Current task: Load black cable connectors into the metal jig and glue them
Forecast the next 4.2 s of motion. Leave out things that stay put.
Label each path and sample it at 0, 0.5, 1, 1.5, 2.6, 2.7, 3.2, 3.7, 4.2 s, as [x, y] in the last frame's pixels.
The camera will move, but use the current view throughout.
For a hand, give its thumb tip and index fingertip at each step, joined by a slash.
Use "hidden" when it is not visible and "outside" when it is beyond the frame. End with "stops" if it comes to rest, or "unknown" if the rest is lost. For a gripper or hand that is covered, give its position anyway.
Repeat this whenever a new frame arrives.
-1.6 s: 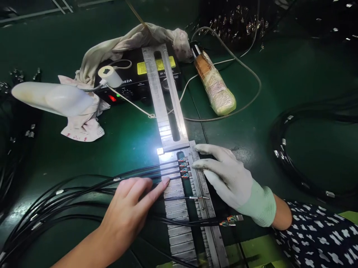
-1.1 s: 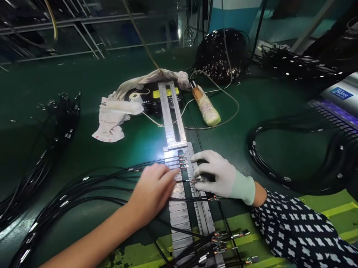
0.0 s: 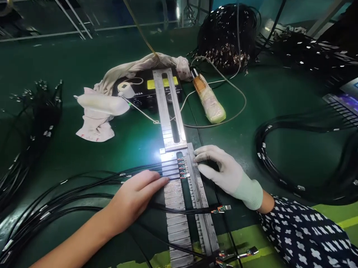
black cable with metal connector: [170, 179] [170, 179] [177, 178] hidden [171, 169] stops
black cable with metal connector: [172, 211] [172, 211] [172, 211] [172, 211] [172, 211] [172, 211] [156, 216] [171, 211] [169, 202]
left hand: [152, 188]/[168, 181] [153, 188]/[168, 181] [166, 202]/[181, 183] [174, 207]/[183, 186] [169, 142]/[166, 138] [166, 156]/[164, 150] [126, 225]/[121, 228] [167, 210]/[165, 215] [161, 200]/[157, 211]
right hand: [199, 166]/[195, 163] [199, 164]/[196, 164] [200, 164]/[196, 164] [188, 162]/[187, 154] [190, 150]/[188, 150] [190, 153]/[188, 150] [210, 157]/[202, 151] [208, 159]/[202, 154] [207, 158]/[201, 155]

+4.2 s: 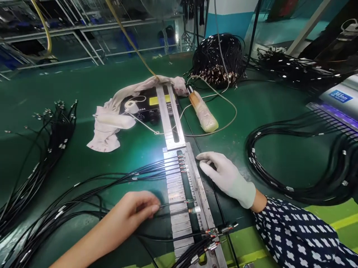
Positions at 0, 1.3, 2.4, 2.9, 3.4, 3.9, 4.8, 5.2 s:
black cable with metal connector: [168, 204] [173, 184] [171, 188] [173, 182] [172, 182] [172, 181] stops
black cable with metal connector: [171, 240] [171, 240] [171, 240] [171, 240] [171, 240] [171, 240] [172, 214] [174, 188]
left hand: [161, 203]/[157, 214] [163, 182]/[177, 177] [161, 196]/[170, 188] [156, 191]/[171, 181] [160, 194]/[172, 182] [170, 187]/[176, 179] [164, 222]/[169, 217] [158, 198]/[172, 190]

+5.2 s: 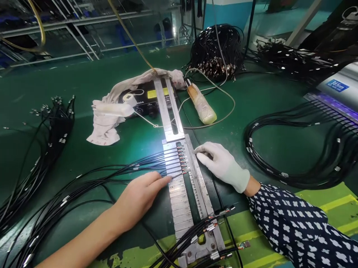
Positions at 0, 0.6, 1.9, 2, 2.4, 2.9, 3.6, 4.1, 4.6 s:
black cable with metal connector: [173, 177] [172, 175] [184, 174] [185, 173] [184, 173] [171, 176] stops
black cable with metal connector: hidden hidden hidden hidden hidden [153, 229] [170, 186] [172, 181] [173, 180]
left hand: [157, 185]/[171, 179] [156, 181]/[171, 175] [175, 184]/[183, 175] [174, 183]/[181, 173] [173, 182]/[180, 171] [114, 244]/[126, 239] [154, 196]/[165, 188] [157, 190]/[172, 182] [157, 192]/[170, 181]

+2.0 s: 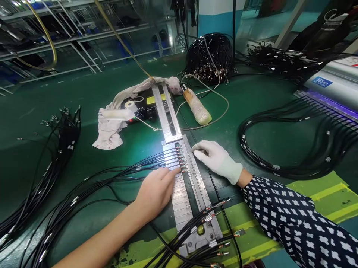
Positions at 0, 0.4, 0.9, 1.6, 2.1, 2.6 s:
black cable with metal connector: [183, 170] [183, 171] [171, 174] stops
black cable with metal connector: hidden hidden [155, 219] [170, 182] [172, 178] [173, 178]
left hand: [173, 180]/[180, 170] [173, 179]/[179, 169] [120, 232]/[131, 228] [155, 192]/[165, 184] [159, 187]/[172, 179] [158, 189]/[170, 178]

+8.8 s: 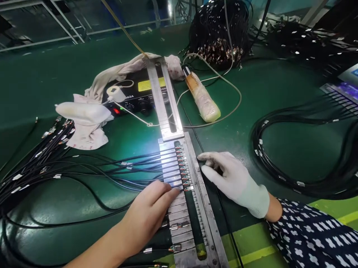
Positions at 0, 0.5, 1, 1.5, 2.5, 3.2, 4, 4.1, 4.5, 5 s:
bundle of black cables: [11, 242] [11, 242] [11, 242] [11, 242] outside outside outside stops
black cable with metal connector: [180, 191] [176, 193] [178, 186] [171, 185] stops
black cable with metal connector: hidden hidden hidden [149, 229] hidden hidden outside outside [158, 210] [172, 199]
left hand: [169, 200]/[181, 192] [165, 202]/[179, 189] [170, 199]/[189, 187] [145, 237]/[148, 233] [122, 265]/[131, 258] outside outside outside [148, 219]/[155, 217] [157, 212]/[172, 200]
right hand: [205, 166]/[199, 160] [209, 185]/[199, 179] [207, 181]/[199, 180] [206, 183]/[200, 181] [160, 258]/[172, 255] [167, 251]/[172, 258] [174, 220]/[178, 228] [174, 222]/[180, 232] [203, 238]/[199, 232] [208, 185]/[204, 189]

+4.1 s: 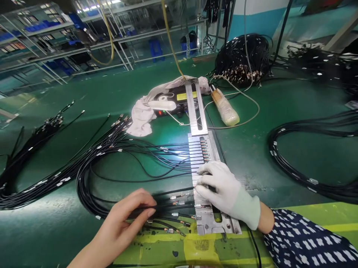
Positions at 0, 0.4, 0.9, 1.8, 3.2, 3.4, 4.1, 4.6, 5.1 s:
black cable with metal connector: [158, 207] [187, 178] [197, 174] [196, 175] [196, 172] stops
black cable with metal connector: hidden hidden hidden hidden [195, 200] [195, 200] [195, 200] [195, 200] [197, 185]
left hand: [151, 210]/[154, 210] [181, 181]/[185, 180] [188, 177]/[198, 173] [183, 184]/[197, 176] [190, 186]/[196, 185] [189, 183]/[202, 179] [187, 183]/[202, 179] [188, 198]/[197, 186] [184, 190]/[199, 184]
right hand: [200, 184]/[203, 192] [221, 196]/[218, 192] [227, 166]/[223, 169] [229, 172]/[217, 172] stops

